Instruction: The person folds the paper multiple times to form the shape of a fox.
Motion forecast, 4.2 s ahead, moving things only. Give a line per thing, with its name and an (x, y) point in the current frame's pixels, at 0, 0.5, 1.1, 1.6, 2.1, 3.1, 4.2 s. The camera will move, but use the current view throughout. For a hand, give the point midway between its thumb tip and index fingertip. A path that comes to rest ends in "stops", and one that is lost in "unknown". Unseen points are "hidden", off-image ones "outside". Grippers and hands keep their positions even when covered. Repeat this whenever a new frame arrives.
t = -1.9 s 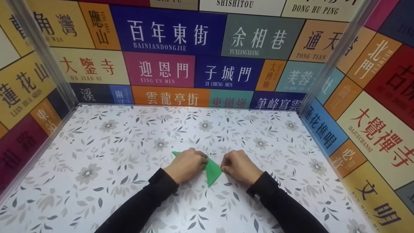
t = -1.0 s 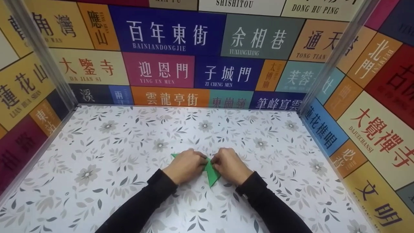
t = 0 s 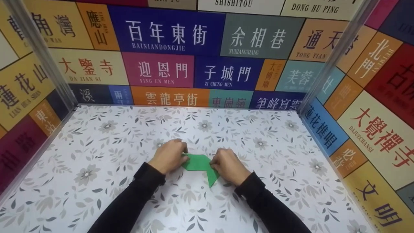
green origami paper: (200, 164) (199, 164) (200, 164) (200, 163) (201, 164) (206, 167) (208, 169)
left hand: (192, 153) (183, 154) (183, 154) (187, 152) (192, 155) (201, 164) (209, 169)

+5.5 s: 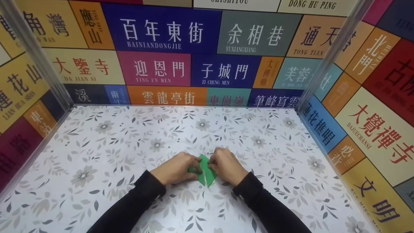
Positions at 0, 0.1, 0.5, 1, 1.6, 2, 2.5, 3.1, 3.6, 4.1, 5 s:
left hand: (204, 173) (204, 173) (203, 172) (204, 172) (204, 172) (204, 171) (203, 167) (199, 155) (204, 151) (203, 151) (197, 158)

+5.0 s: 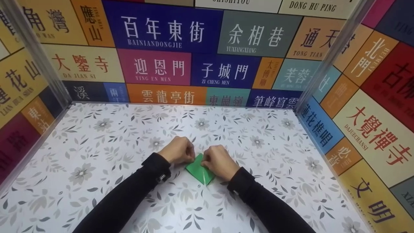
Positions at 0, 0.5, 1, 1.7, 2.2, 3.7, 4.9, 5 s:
green origami paper: (201, 170) (200, 169) (200, 170) (200, 170) (200, 170) (203, 169) (196, 158) (196, 155)
left hand: (196, 157) (192, 161) (188, 164) (189, 164) (189, 163) (202, 157) (200, 143) (199, 141)
right hand: (206, 160) (206, 160) (206, 160) (205, 161) (205, 161) (211, 159) (216, 153) (216, 152)

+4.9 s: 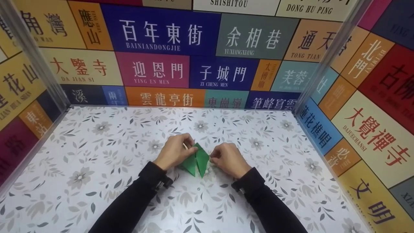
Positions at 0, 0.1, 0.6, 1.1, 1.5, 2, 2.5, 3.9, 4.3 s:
green origami paper: (195, 161) (195, 158) (193, 147) (195, 139) (200, 144) (201, 151) (202, 154) stops
left hand: (199, 145) (198, 143) (196, 135) (198, 136) (200, 143) (201, 154) (201, 162) (197, 155) (196, 157)
right hand: (215, 156) (216, 154) (218, 147) (222, 143) (224, 140) (224, 141) (224, 141) (220, 144) (216, 148)

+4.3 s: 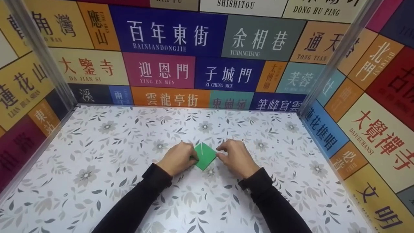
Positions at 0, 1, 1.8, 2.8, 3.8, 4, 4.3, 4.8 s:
right hand: (221, 149) (208, 163) (211, 161) (223, 150) (210, 162) stops

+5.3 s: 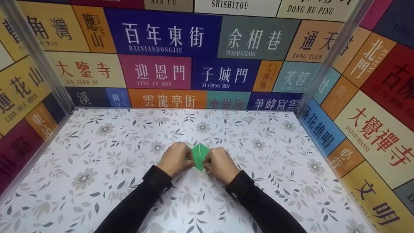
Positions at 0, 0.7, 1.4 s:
left hand: (197, 160) (187, 152) (185, 150)

